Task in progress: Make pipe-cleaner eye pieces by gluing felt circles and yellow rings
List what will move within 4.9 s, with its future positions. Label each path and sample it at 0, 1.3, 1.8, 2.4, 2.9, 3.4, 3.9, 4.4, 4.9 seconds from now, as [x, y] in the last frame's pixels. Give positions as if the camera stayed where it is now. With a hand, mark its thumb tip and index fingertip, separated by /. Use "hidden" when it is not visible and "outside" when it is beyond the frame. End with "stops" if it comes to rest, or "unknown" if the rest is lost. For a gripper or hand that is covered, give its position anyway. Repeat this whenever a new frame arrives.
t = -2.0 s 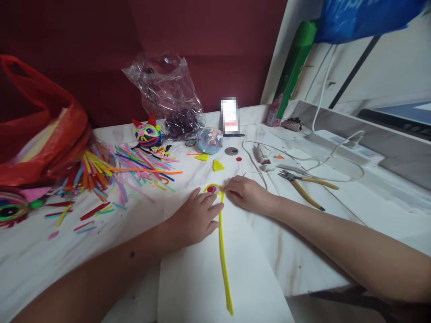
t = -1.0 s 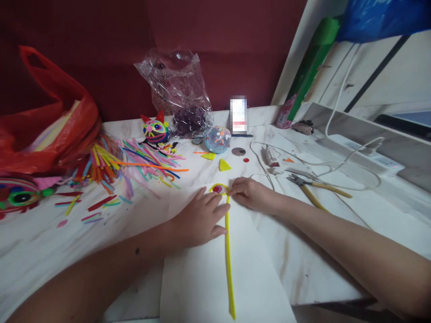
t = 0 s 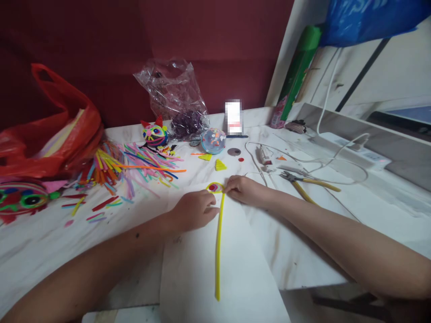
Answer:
long yellow pipe cleaner: [219, 242] [179, 217] [185, 212] [182, 216] [181, 213] [183, 212] [183, 211] [183, 212] [187, 201]
yellow-handled pliers: [304, 184] hidden [306, 179] [310, 184] [258, 192] [247, 185] [246, 185] [245, 185] [257, 174]
left hand: [216, 208]/[212, 208] [212, 201]/[211, 196] [211, 197]/[207, 199] [213, 195]/[208, 200] [212, 190]/[210, 194] [212, 191]/[211, 195] [213, 190]/[211, 194] [211, 190]/[211, 194] [204, 179]/[205, 183]
right hand: [230, 192]/[222, 196] [253, 159]/[248, 157] [289, 187]/[292, 174] [307, 190]/[311, 190] [257, 194]/[259, 189] [246, 188]/[245, 178] [244, 187]/[244, 180] [243, 187]/[245, 185] [259, 178]/[259, 173]

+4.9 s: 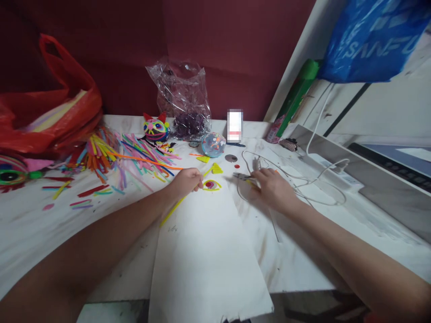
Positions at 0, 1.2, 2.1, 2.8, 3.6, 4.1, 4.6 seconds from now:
long yellow pipe cleaner: [182, 198] [172, 179] stops
yellow-handled pliers: [252, 181] [285, 183] [285, 183] [287, 180] [300, 152] [290, 167] [290, 167]
white hot glue gun: [259, 165] [259, 165] [259, 165] [259, 165] [259, 165] [261, 167] [253, 175]
left hand: [202, 179]/[202, 183] [209, 193]/[209, 194] [209, 192]/[206, 195] [209, 188]/[205, 195] [209, 186]/[206, 193] [208, 186]/[205, 193] [213, 199]/[209, 200]
right hand: [253, 185]/[253, 180] [225, 188]/[219, 191] [227, 187]/[219, 190] [281, 183]/[280, 180] [300, 156]/[297, 153] [272, 177]/[272, 175] [255, 184]/[245, 190]

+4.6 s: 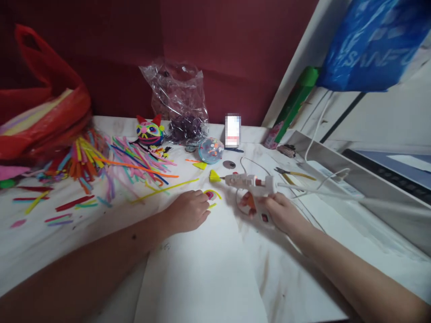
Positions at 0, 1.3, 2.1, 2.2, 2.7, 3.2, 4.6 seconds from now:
white hot glue gun: [255, 187] [255, 203] stops
right hand: [256, 197]/[246, 203] [256, 208]/[255, 221] [255, 212]/[257, 224] stops

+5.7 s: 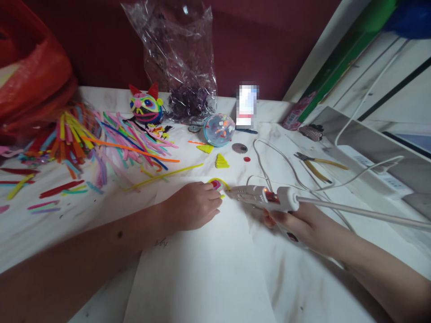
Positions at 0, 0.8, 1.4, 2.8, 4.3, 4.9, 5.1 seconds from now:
white hot glue gun: [270, 200] [271, 198] [273, 196] [285, 180] stops
left hand: [218, 210]/[216, 208] [212, 202]/[207, 209] [212, 202]/[207, 209] [213, 199]/[211, 202] stops
right hand: [270, 211]/[273, 225] [270, 211]/[274, 226] [271, 208]/[272, 222] [245, 188]/[239, 195] [233, 190]/[225, 194] stops

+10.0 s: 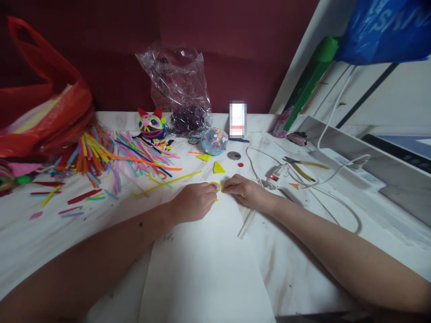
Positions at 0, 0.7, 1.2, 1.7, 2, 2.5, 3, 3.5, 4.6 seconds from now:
short yellow pipe cleaner piece: [216, 200] [216, 200] [216, 200] [214, 200] [212, 193] [211, 188] [212, 193] [212, 190] [223, 197]
left hand: [214, 199]/[211, 204] [213, 199]/[212, 204] [199, 185]/[199, 188] [204, 199]/[208, 199] [206, 191]/[205, 196] [202, 189]/[206, 191] [205, 191]/[205, 197] [205, 189]/[206, 195] [214, 193]/[213, 197]
right hand: [228, 192]/[218, 196] [228, 192]/[219, 196] [228, 192]/[219, 196] [227, 191]/[220, 197] [227, 191]/[219, 197] [226, 192]/[219, 196] [227, 192]/[218, 196] [230, 181]/[222, 181] [226, 197]/[221, 198]

